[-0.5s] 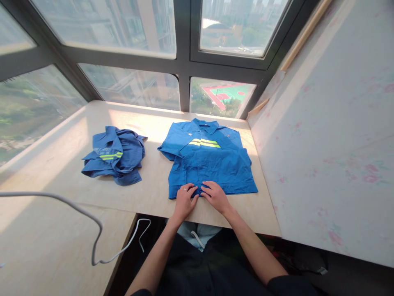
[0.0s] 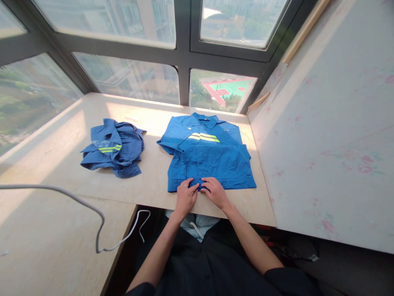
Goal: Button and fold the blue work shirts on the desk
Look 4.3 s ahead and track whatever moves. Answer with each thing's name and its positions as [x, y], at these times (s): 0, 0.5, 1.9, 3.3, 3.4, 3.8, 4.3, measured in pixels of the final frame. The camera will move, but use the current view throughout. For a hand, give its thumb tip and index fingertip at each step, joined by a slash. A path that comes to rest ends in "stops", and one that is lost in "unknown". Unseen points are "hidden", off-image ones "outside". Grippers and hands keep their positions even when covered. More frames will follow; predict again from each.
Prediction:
blue work shirt with reflective stripes: [207, 153] [205, 159] [204, 164] stops
left hand: [195, 190]/[199, 184] [200, 190]/[195, 185] [173, 190]/[172, 191] [197, 180]/[197, 184] [202, 183]/[199, 181] [199, 182]/[202, 183] [198, 183]/[201, 183]
right hand: [202, 188]/[200, 188] [204, 180]/[203, 184] [233, 171]/[231, 174] [203, 180]/[201, 179] [204, 179]/[202, 178] [205, 180]/[203, 179] [206, 182]/[205, 181]

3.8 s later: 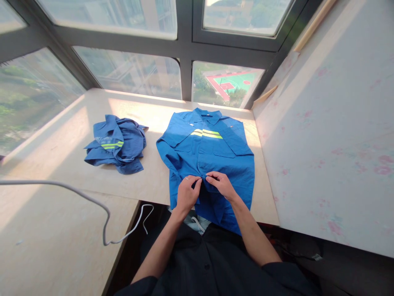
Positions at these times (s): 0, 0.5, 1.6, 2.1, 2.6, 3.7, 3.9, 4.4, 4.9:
blue work shirt with reflective stripes: [206, 160] [206, 163] [207, 170] [208, 171] [208, 171] [208, 167] [209, 167] [210, 167] [208, 171]
left hand: [200, 180]/[203, 180] [199, 180]/[202, 181] [179, 180]/[178, 181] [177, 178]/[177, 179] [177, 177]/[176, 178] [202, 179]/[205, 177] [203, 179]/[207, 178] [205, 178]/[208, 176] [187, 175]/[187, 173]
right hand: [206, 178]/[204, 177] [207, 179]/[206, 178] [231, 177]/[230, 176] [233, 174]/[233, 174] [234, 173]/[234, 173] [207, 177]/[205, 178] [210, 177]/[207, 179] [213, 176]/[209, 178] [235, 163]/[233, 164]

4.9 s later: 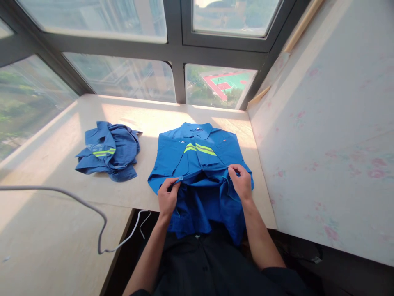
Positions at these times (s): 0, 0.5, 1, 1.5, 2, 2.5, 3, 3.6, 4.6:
blue work shirt with reflective stripes: [202, 177] [202, 180] [201, 176] [202, 176] [202, 180] [201, 181] [199, 185] [200, 184] [204, 190]
left hand: [180, 182]/[180, 180] [197, 178]/[197, 170] [194, 181]/[193, 178] [198, 179]/[202, 178] [198, 178]/[201, 177] [200, 181]/[202, 183] [172, 181]/[175, 189] [192, 172]/[196, 170] [200, 181]/[205, 177]
right hand: [230, 168]/[227, 169] [226, 176]/[223, 174] [204, 180]/[200, 177] [203, 178]/[200, 178] [207, 179]/[202, 179] [207, 177]/[204, 179] [225, 173]/[224, 173] [203, 172]/[199, 169] [207, 176]/[203, 179]

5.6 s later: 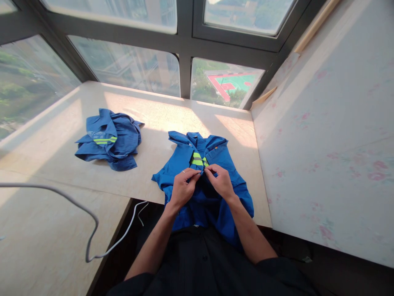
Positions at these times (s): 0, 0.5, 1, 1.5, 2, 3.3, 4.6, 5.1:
blue work shirt with reflective stripes: [203, 184] [199, 184] [201, 184] [201, 187] [204, 192] [206, 199] [203, 193] [187, 178]
left hand: [200, 174]/[204, 174] [160, 169]/[160, 167] [187, 162]/[190, 153] [191, 168]/[193, 168] [198, 173]/[199, 174] [199, 179]/[203, 179] [184, 199]/[178, 187] [133, 163]/[132, 159]
right hand: [206, 170]/[204, 173] [228, 166]/[227, 168] [216, 170]/[214, 168] [195, 168]/[192, 165] [204, 172]/[202, 171] [207, 180]/[205, 181] [218, 193]/[217, 175] [222, 165]/[215, 156]

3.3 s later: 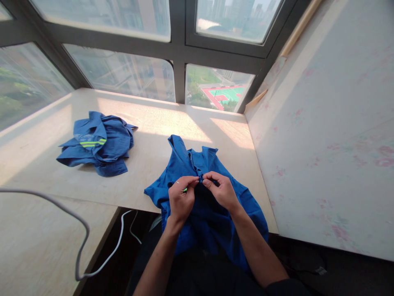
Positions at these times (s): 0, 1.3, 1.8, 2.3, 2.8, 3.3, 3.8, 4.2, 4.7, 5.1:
blue work shirt with reflective stripes: [203, 201] [199, 196] [176, 176] [91, 92] [36, 62] [103, 155] [110, 153] [113, 152] [51, 76] [108, 144]
left hand: [195, 180]/[199, 179] [179, 205]/[172, 192] [120, 162]/[119, 159] unknown
right hand: [203, 180]/[202, 182] [217, 196]/[214, 176] [219, 165]/[211, 157] [196, 152]/[198, 145] [192, 171]/[189, 169] [192, 173]/[189, 172] [193, 172]/[191, 171] stops

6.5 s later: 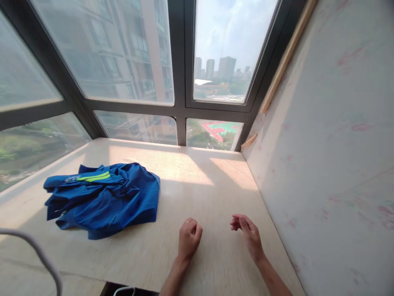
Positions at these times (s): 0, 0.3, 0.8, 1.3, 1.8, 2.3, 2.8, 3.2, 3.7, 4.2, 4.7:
blue work shirt with reflective stripes: [108, 197] [108, 197] [108, 197] [108, 197] [108, 197] [108, 197] [108, 197] [108, 197] [116, 200] [114, 200] [75, 155]
left hand: [197, 223]/[195, 233] [197, 221]/[196, 232] [201, 223]/[199, 229] [196, 219]/[197, 231] [197, 220]/[197, 231] [199, 220]/[201, 221] [196, 228]/[200, 227] [162, 225]/[166, 218] [121, 191]/[110, 180] [103, 180]/[104, 180] outside/[1, 67]
right hand: [242, 217]/[233, 217] [246, 219]/[242, 220] [240, 223]/[237, 221] [240, 224]/[237, 221] [240, 224]/[237, 222] [241, 222]/[238, 221] [240, 226]/[238, 226] stops

